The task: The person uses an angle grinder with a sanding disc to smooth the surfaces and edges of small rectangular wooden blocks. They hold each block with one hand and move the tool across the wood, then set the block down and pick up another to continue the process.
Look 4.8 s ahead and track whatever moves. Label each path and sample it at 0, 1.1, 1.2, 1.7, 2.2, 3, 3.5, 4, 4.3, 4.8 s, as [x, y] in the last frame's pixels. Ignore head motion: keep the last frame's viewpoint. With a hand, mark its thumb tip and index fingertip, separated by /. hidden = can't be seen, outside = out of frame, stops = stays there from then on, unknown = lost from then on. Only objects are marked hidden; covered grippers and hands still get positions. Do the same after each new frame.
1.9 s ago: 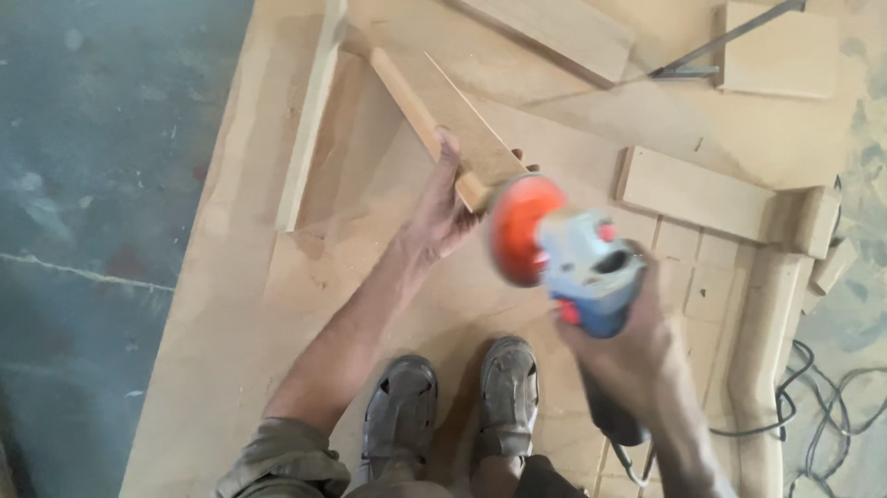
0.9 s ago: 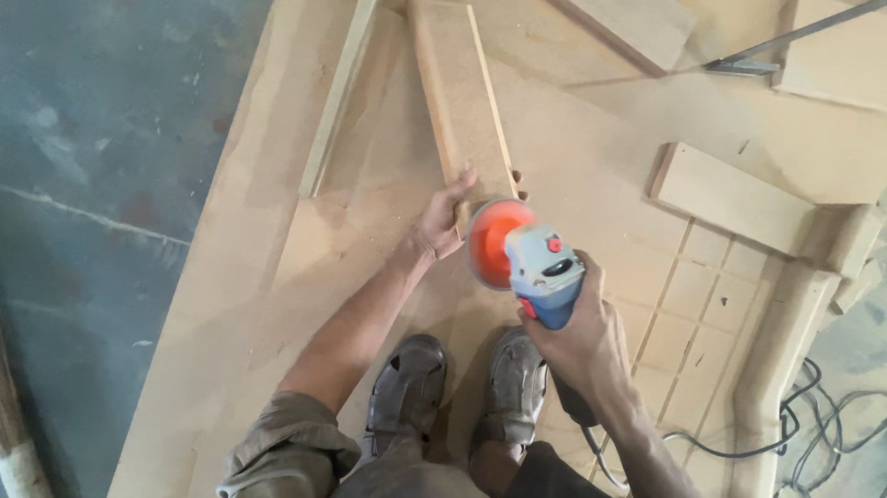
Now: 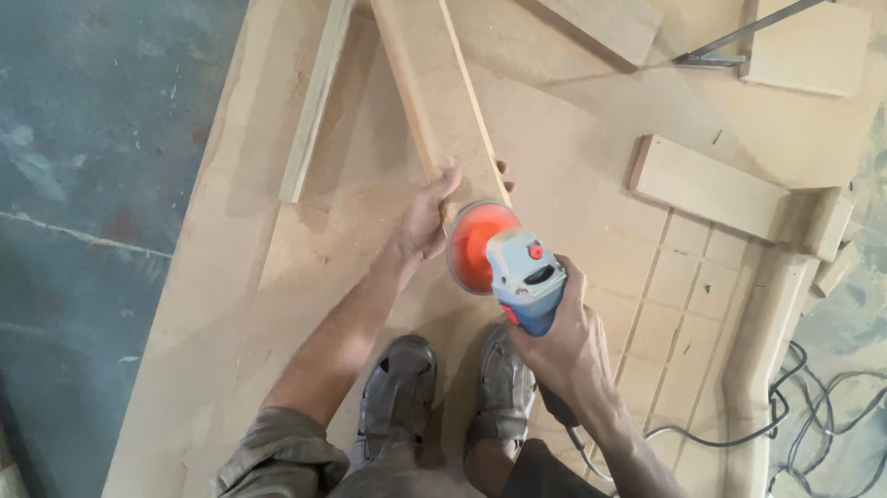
blue angle grinder with sanding disc: [527, 284] [627, 310] [635, 315] [619, 305] [607, 295] [569, 289] [487, 275] [615, 244] [654, 247] [480, 269]
rectangular wooden block with beveled edges: [438, 97] [452, 111] [465, 116] [459, 122] [447, 201] [487, 189] [495, 187] [477, 194] [479, 187] [486, 184]
left hand: [453, 159]/[498, 169] [467, 168]/[504, 175] [478, 179]/[510, 186] [404, 178]/[405, 176] [347, 199]/[364, 185] [339, 165]/[367, 189] [342, 164]/[371, 186] [334, 172]/[359, 194] [330, 179]/[353, 195] [335, 167]/[361, 185]
right hand: [511, 318]/[563, 256] [594, 319]/[658, 297] [601, 321]/[662, 304] [588, 314]/[646, 290] [575, 311]/[631, 283] [538, 317]/[598, 256] [476, 314]/[519, 226] [585, 251]/[634, 206] [623, 258]/[678, 226] [469, 307]/[510, 219]

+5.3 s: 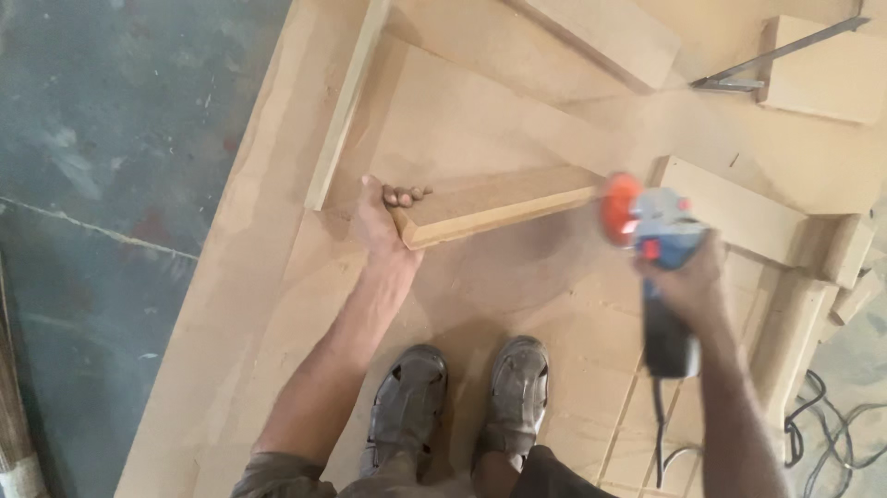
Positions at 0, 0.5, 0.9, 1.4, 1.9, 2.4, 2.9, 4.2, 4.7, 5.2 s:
blue angle grinder with sanding disc: [665, 252] [685, 270] [634, 286] [513, 288] [626, 258] [600, 281] [548, 276] [566, 253] [629, 261] [486, 271]
rectangular wooden block with beveled edges: [499, 203] [504, 214] [506, 199] [518, 198] [517, 211] [510, 197] [520, 197] [495, 202] [487, 201] [486, 184]
left hand: [366, 178]/[387, 199] [429, 212]/[412, 192] [412, 207]/[418, 207] [422, 204]/[433, 200] [424, 207]/[429, 202] [423, 198]/[430, 191] [425, 198]/[431, 190] [418, 202]/[417, 189] [404, 204]/[403, 192] [405, 195]/[407, 182]
right hand: [636, 260]/[683, 224] [656, 280]/[702, 259] [601, 306]/[661, 257] [497, 322]/[540, 241] [597, 271]/[643, 224] [574, 309]/[623, 247] [534, 307]/[573, 241] [555, 281]/[590, 222] [603, 275]/[645, 228] [485, 306]/[511, 235]

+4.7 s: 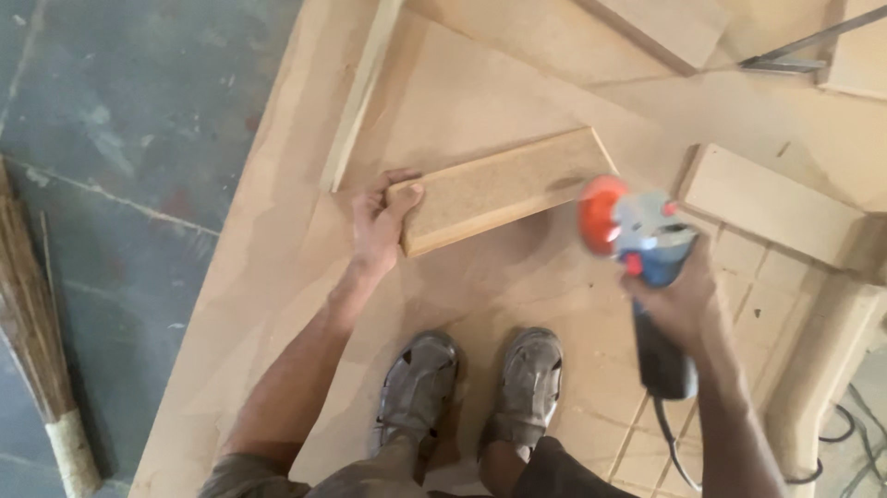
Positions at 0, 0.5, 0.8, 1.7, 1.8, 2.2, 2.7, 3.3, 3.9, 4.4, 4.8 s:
blue angle grinder with sanding disc: [651, 259] [496, 263] [604, 218] [529, 262] [517, 262] [490, 261] [705, 196] [508, 256] [588, 256] [486, 267] [701, 206]
rectangular wooden block with beveled edges: [504, 190] [503, 172] [499, 177] [505, 164] [505, 163] [501, 166] [501, 175] [499, 172] [505, 170] [501, 170] [492, 187]
left hand: [418, 190]/[418, 177] [420, 181]/[422, 167] [416, 182]/[419, 168] [406, 188]/[414, 184] [406, 191]/[415, 186] [401, 194]/[409, 186] [401, 190]/[409, 185] [401, 188]/[406, 180] [409, 183]/[413, 174] [401, 187]/[405, 176] [396, 199]/[403, 193]
right hand: [622, 272]/[673, 225] [494, 299]/[525, 226] [587, 244]/[631, 194] [517, 299]/[560, 225] [509, 299]/[548, 224] [493, 297]/[527, 224] [670, 214]/[742, 173] [509, 298]/[550, 226] [560, 288]/[605, 225] [483, 307]/[518, 232] [669, 216]/[731, 190]

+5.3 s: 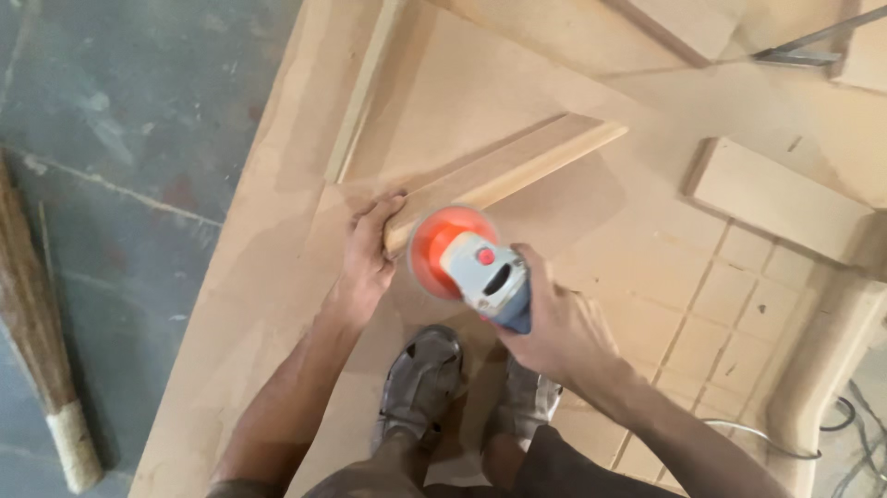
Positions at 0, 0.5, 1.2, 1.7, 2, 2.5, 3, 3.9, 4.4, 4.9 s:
blue angle grinder with sanding disc: [488, 281] [717, 214] [681, 216] [558, 268] [502, 267] [689, 199] [596, 264] [686, 185] [467, 289] [660, 216]
rectangular wooden block with beveled edges: [499, 176] [491, 196] [490, 197] [510, 163] [510, 159] [503, 179] [504, 166] [496, 176] [495, 174] [488, 185]
left hand: [396, 200]/[404, 193] [392, 206]/[398, 198] [390, 211]/[393, 200] [424, 177]/[427, 161] [423, 182]/[427, 166] [419, 191]/[420, 177] [415, 184]/[418, 169] [404, 191]/[407, 176] [395, 199]/[396, 184] [391, 202]/[395, 189]
right hand: [492, 324]/[521, 244] [682, 219]/[751, 180] [650, 226]/[703, 183] [544, 308]/[592, 236] [502, 309]/[535, 237] [656, 208]/[715, 171] [569, 290]/[619, 225] [660, 197]/[716, 154] [485, 332]/[511, 258] [634, 235]/[685, 191]

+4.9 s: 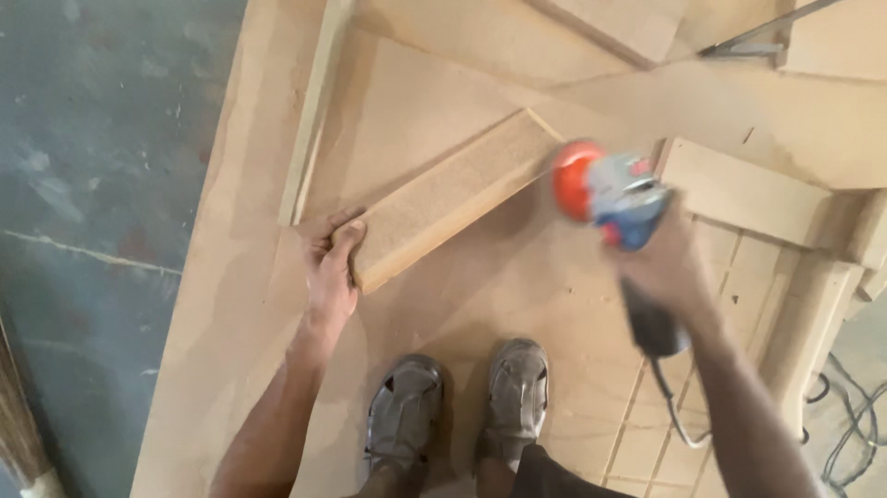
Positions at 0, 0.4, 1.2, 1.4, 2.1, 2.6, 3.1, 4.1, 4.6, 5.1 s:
blue angle grinder with sanding disc: [626, 214] [579, 212] [681, 333] [717, 344] [674, 399] [666, 395] [661, 398] [667, 390] stops
rectangular wooden block with beveled edges: [453, 198] [447, 195] [509, 136] [512, 133] [521, 142] [520, 180] [514, 230] [806, 182] [769, 186] [769, 182]
left hand: [356, 225]/[360, 211] [358, 224]/[360, 208] [411, 227]/[390, 191] [467, 247]/[425, 177] [467, 237]/[434, 156] [426, 259]/[419, 171] [419, 271]/[403, 200] [684, 189]/[753, 117] [677, 199]/[719, 135] [675, 202]/[711, 136]
right hand: [602, 236]/[648, 187] [560, 242]/[600, 191] [688, 335]/[665, 306] [725, 359]/[712, 320] [650, 410]/[637, 401] [631, 403]/[634, 397] [627, 405]/[628, 397] [661, 415]/[678, 409] [800, 330]/[828, 325] [794, 229]/[811, 184]

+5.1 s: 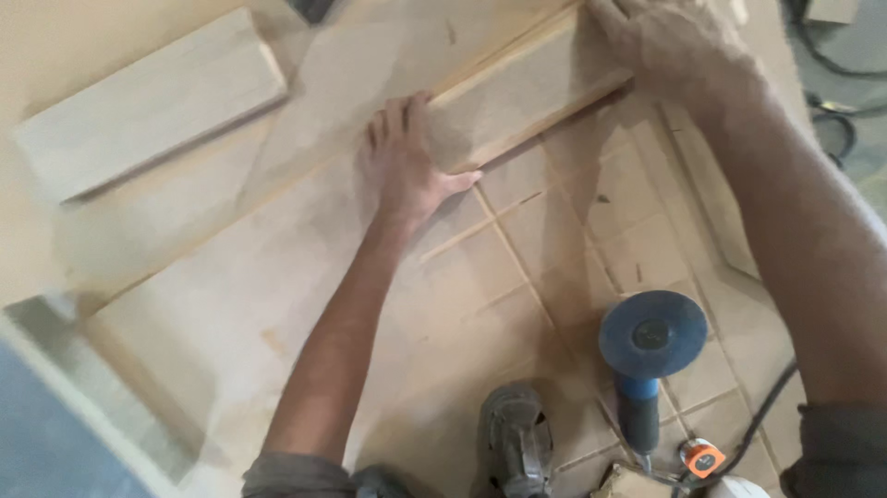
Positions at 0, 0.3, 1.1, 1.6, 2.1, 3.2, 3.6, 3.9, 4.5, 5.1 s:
rectangular wooden block with beveled edges: [524, 87] [504, 124] [511, 103] [519, 104] [522, 102] [534, 112] [545, 135] stops
plain rectangular wooden block: [150, 105] [150, 105] [150, 105] [150, 105] [150, 105] [150, 105] [150, 105] [150, 105] [212, 125] [194, 153]
left hand: [476, 184]/[425, 97] [401, 170]/[355, 150] [444, 183]/[357, 112] [442, 192]/[418, 111] [443, 188]/[421, 102] [619, 115]/[589, 13] [592, 156]/[573, 62] [369, 290]/[313, 233] [168, 191]/[132, 122] [166, 259]/[197, 229]
right hand: [634, 74]/outside [636, 88]/[600, 28] unknown

